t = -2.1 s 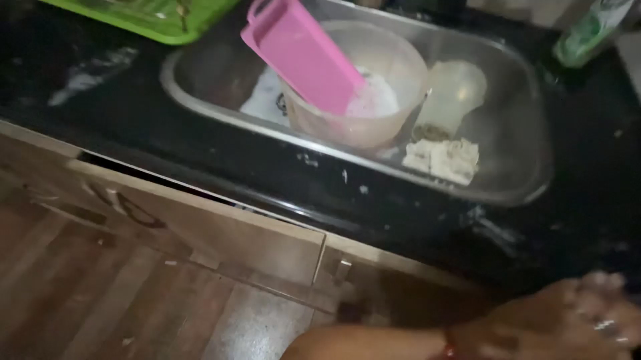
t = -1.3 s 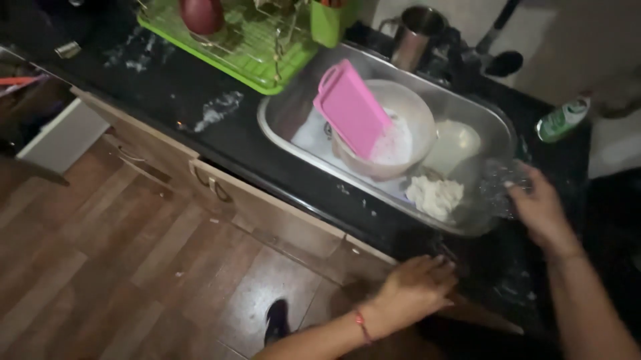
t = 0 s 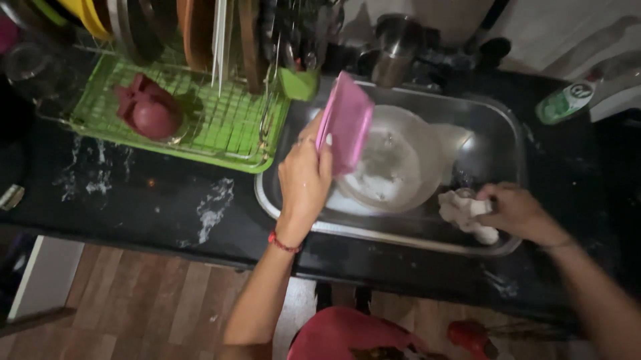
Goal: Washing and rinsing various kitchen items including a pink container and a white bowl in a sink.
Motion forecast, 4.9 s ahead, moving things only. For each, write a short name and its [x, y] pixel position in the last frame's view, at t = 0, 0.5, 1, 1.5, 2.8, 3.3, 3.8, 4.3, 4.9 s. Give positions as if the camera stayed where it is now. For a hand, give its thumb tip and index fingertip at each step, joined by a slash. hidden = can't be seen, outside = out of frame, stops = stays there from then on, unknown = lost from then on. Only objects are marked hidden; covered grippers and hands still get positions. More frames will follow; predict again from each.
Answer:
pink plastic tray: [347, 125] [348, 144] [357, 149] [355, 156] [353, 161] [350, 169] [345, 168] [346, 177] [353, 176]
white dishcloth: [468, 213] [409, 167] [401, 189] [402, 185] [407, 190] [408, 175] [344, 153] [343, 131] [348, 121]
left hand: [324, 144]/[325, 112] [333, 145]/[327, 146] [340, 161]/[333, 175] [332, 169]/[325, 182] [331, 158]/[317, 135] [341, 162]/[330, 137] [345, 120]/[338, 116] [348, 144]/[344, 124] [361, 158]/[358, 128]
right hand: [481, 222]/[478, 204] [413, 159]/[426, 135] [401, 177]/[393, 168] [389, 166]/[395, 177] [398, 187]/[401, 177] [421, 146]/[426, 134] [357, 147]/[358, 134] [354, 113]/[364, 103] [364, 97]/[367, 98]

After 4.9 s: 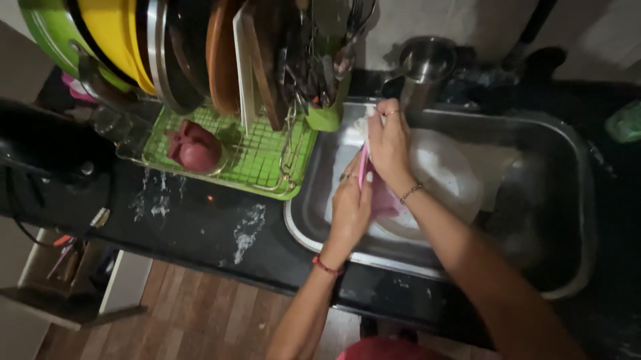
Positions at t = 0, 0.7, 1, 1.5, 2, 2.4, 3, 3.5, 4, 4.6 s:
pink plastic tray: [374, 182] [361, 171] [365, 162] [365, 162] [366, 168] [371, 169] [366, 168] [370, 163] [366, 159] [370, 171]
white dishcloth: [370, 124] [366, 140] [356, 182] [356, 190] [405, 192] [368, 173] [375, 155] [397, 193] [365, 195] [403, 178]
left hand: [369, 178]/[366, 148] [346, 154]/[349, 143] [334, 156]/[342, 155] [333, 152]/[347, 155] [332, 160]/[338, 159] [343, 163]/[344, 153] [347, 162]/[342, 149] [343, 160]/[340, 144] [343, 159]/[339, 143] [350, 166]/[346, 149]
right hand: [374, 113]/[378, 114] [359, 149]/[357, 136] [353, 190]/[350, 176] [353, 203]/[351, 195] [397, 187]/[394, 182] [364, 191]/[366, 167] [374, 170]/[373, 160] [397, 207]/[392, 202] [361, 200]/[355, 183] [399, 191]/[405, 173]

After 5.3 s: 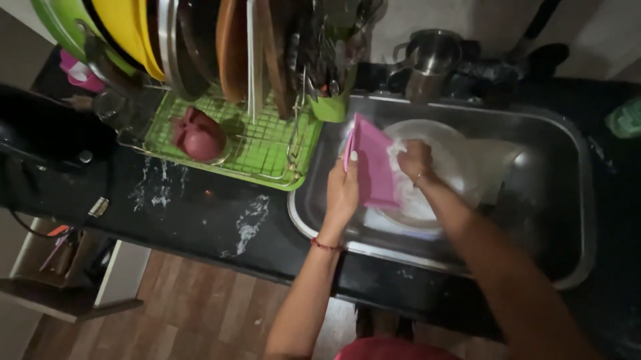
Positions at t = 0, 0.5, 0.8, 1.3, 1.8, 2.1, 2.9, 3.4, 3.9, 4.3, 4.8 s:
pink plastic tray: [374, 163] [369, 159] [375, 155] [416, 181] [394, 152] [384, 146] [383, 182] [397, 186] [405, 186] [407, 178] [398, 178]
white dishcloth: [401, 160] [346, 137] [373, 193] [428, 160] [439, 177] [418, 192] [393, 166] [389, 181] [424, 148] [390, 151] [379, 139]
left hand: [354, 155]/[354, 145] [346, 143]/[360, 146] [346, 143]/[343, 132] [415, 170]/[403, 153] [372, 135]/[369, 147] [358, 138]/[354, 141] [355, 159]/[355, 160] [346, 149]/[357, 145] [386, 168]/[388, 150] [363, 147]/[381, 142] [373, 147]/[382, 142]
right hand: [400, 150]/[403, 141] [362, 147]/[343, 131] [370, 201]/[362, 170] [444, 173]/[435, 155] [442, 164]/[441, 155] [420, 202]/[417, 187] [394, 179]/[389, 161] [382, 197]/[373, 178] [415, 151]/[414, 146] [384, 192]/[372, 164] [380, 148]/[373, 124]

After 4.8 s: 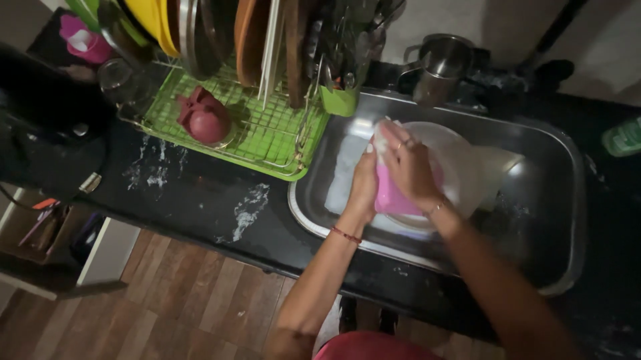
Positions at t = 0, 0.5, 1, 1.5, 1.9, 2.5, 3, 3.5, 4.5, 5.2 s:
pink plastic tray: [401, 178] [403, 167] [393, 175] [404, 189] [414, 180] [392, 183] [424, 137] [420, 142] [385, 145] [386, 142]
white dishcloth: [385, 138] [390, 172] [423, 168] [396, 150] [422, 140] [456, 137] [530, 86] [435, 115] [442, 150] [413, 153]
left hand: [379, 145]/[387, 142] [372, 134]/[377, 134] [367, 155]/[362, 140] [392, 164]/[393, 147] [403, 170]/[409, 159] [343, 168]/[352, 159] [351, 187]/[345, 188] [418, 150]/[399, 125] [379, 160]/[369, 152] [384, 166]/[377, 155]
right hand: [384, 147]/[379, 123] [379, 191]/[377, 170] [418, 176]/[421, 163] [402, 154]/[396, 130] [411, 151]/[413, 132] [449, 131]/[445, 135] [507, 80]/[515, 84] [418, 120]/[433, 97] [433, 151]/[437, 145] [411, 160]/[417, 138]

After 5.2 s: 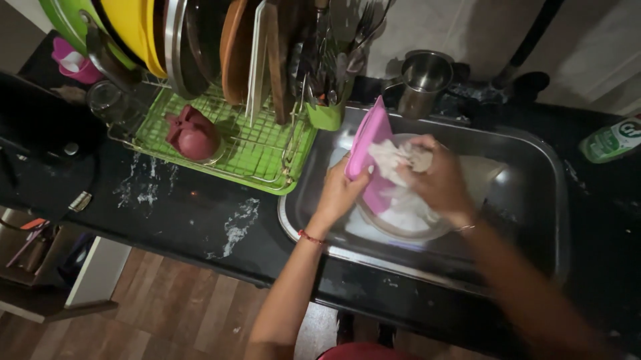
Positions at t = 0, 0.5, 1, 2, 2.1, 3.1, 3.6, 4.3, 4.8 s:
pink plastic tray: [373, 152] [374, 162] [378, 160] [369, 169] [371, 168] [369, 169] [365, 168] [332, 168] [325, 181]
white dishcloth: [399, 162] [384, 130] [403, 122] [387, 140] [401, 152] [399, 180] [355, 163] [402, 192] [413, 186]
left hand: [372, 175]/[365, 164] [372, 176]/[366, 170] [373, 183]/[370, 183] [373, 172]/[359, 152] [373, 176]/[363, 154] [360, 157]/[364, 164] [365, 165]/[371, 160] [306, 222]/[308, 200] [306, 214]/[285, 192]
right hand: [397, 169]/[403, 148] [384, 132]/[383, 121] [400, 127]/[402, 114] [390, 132]/[387, 127] [401, 143]/[399, 138] [394, 168]/[394, 168] [373, 168]/[374, 145] [409, 200]/[414, 192] [443, 167]/[439, 157]

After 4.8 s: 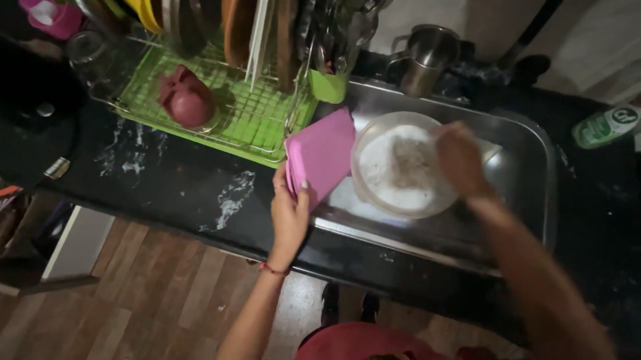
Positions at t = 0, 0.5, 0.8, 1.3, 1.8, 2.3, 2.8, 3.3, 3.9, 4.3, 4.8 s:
white dishcloth: [409, 162] [409, 162] hidden hidden hidden [426, 175] [492, 108] [440, 123] [442, 131] [454, 125] [500, 151]
translucent plastic measuring jug: [486, 155] [504, 137] [468, 148] [390, 161] [390, 153] [391, 151] [401, 156] [407, 172] [407, 172] [407, 172] [428, 173]
left hand: [304, 185]/[282, 162] [348, 193]/[342, 169] [412, 195]/[410, 169] [374, 186]/[373, 181] [377, 181]/[373, 174] [381, 177]/[375, 167] [400, 180]/[394, 169] [410, 113]/[414, 124] [428, 154]/[425, 159] [450, 156]/[439, 157] [428, 178]/[433, 165]
right hand: [440, 146]/[436, 135] [506, 158]/[506, 155] [481, 185]/[469, 178] [420, 172]/[419, 148] [395, 189]/[396, 172] [427, 183]/[428, 159] [503, 107]/[510, 78] [440, 136]/[458, 93] [432, 127]/[443, 118] [467, 105]/[466, 114] [498, 134]/[513, 143]

